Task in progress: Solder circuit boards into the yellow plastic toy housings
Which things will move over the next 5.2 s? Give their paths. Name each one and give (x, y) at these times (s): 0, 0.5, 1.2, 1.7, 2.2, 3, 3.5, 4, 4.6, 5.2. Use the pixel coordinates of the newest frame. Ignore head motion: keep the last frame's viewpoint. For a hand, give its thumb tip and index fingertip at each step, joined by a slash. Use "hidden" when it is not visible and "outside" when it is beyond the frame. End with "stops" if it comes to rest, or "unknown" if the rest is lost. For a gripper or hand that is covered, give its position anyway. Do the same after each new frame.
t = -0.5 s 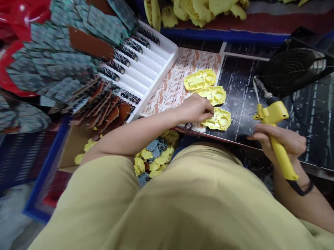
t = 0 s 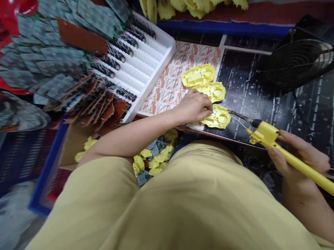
yellow soldering gun: (270, 139) (257, 136) (255, 135) (254, 139) (250, 139) (255, 139) (259, 118) (277, 138) (244, 146) (258, 137)
left hand: (209, 112)/(209, 115) (209, 113)/(209, 115) (209, 113)/(209, 115) (209, 115)/(208, 117) (209, 116)/(209, 117) (209, 116)/(208, 117) (209, 114)/(209, 118) (208, 117)/(206, 120) (205, 119)/(207, 123) (206, 119)/(207, 124)
right hand: (260, 144)/(275, 133) (254, 141)/(260, 137) (248, 141)/(257, 146) (248, 145)/(256, 149) (242, 146)/(250, 150) (254, 147)/(257, 149) (239, 129)/(234, 126) (266, 155)/(278, 129) (243, 154)/(244, 155) (253, 148)/(256, 146)

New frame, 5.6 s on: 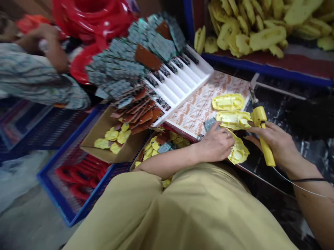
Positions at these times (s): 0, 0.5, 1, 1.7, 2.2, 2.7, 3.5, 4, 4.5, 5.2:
yellow soldering gun: (259, 121) (270, 128) (274, 123) (279, 113) (269, 119) (307, 153) (279, 160) (284, 161) (285, 161) (289, 164)
yellow plastic toy housing: (234, 120) (245, 127) (243, 127) (248, 122) (245, 129) stops
green circuit board with speaker: hidden hidden (166, 47) (236, 126) (213, 128) (214, 112) stops
left hand: (230, 145)/(227, 146) (227, 104)/(223, 108) (169, 55)/(166, 54) (265, 107)/(244, 111) (235, 122)/(239, 123) (238, 123)/(239, 127) stops
right hand: (247, 133)/(243, 130) (257, 142)/(252, 135) (258, 135)/(257, 132) (245, 126)/(258, 124) (243, 139)/(251, 128) (286, 168)/(307, 146) (268, 167)/(278, 169) (275, 168)/(283, 170) (272, 168)/(285, 169) (281, 169)/(292, 169)

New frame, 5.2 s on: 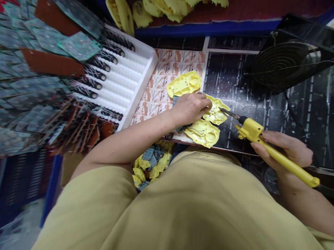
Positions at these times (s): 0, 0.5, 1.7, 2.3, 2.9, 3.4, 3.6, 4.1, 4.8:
yellow soldering gun: (255, 133) (249, 136) (261, 133) (246, 104) (239, 98) (242, 83) (239, 63) (239, 81) (221, 64)
yellow plastic toy housing: (184, 84) (184, 84) (184, 84) (184, 84) (184, 84) (184, 84) (184, 84) (184, 84) (208, 85)
green circuit board with speaker: (176, 101) (177, 101) (178, 101) (186, 109) stops
green circuit board with speaker: hidden hidden hidden hidden hidden (121, 30) (178, 86) (198, 114) (171, 99)
left hand: (206, 106)/(207, 109) (203, 110)/(206, 113) (204, 109)/(207, 113) (184, 89)/(182, 84) (115, 37)/(126, 37) (119, 28)/(116, 19) (185, 70)/(183, 62) (199, 78)/(201, 82) (200, 85)/(198, 83)
right hand: (251, 139)/(257, 138) (244, 145)/(251, 146) (248, 141)/(257, 144) (231, 119)/(231, 114) (229, 113)/(223, 108) (220, 107)/(223, 96) (210, 99)/(220, 81) (210, 101)/(225, 91) (208, 92)/(213, 75)

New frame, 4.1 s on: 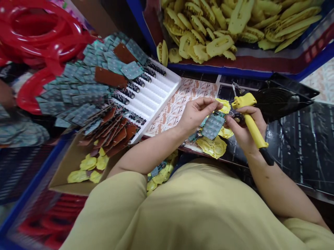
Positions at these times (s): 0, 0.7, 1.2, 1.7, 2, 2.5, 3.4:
yellow soldering gun: (245, 106) (229, 94) (262, 116) (259, 131) (256, 130) (252, 131) (255, 134)
yellow plastic toy housing: (221, 106) (218, 107) (226, 116) stops
green circuit board with speaker: (213, 126) (189, 113) hidden hidden hidden hidden hidden
left hand: (222, 102)/(218, 104) (214, 106)/(212, 105) (217, 114)/(220, 114) (217, 113)/(219, 115) (218, 114)/(220, 114) (217, 114)/(220, 115) (216, 116)/(218, 116)
right hand: (223, 118)/(235, 112) (218, 112)/(222, 101) (247, 132)/(245, 121) (255, 138)/(261, 133) (252, 138)/(260, 125) (247, 138)/(251, 140) (250, 143)/(258, 131)

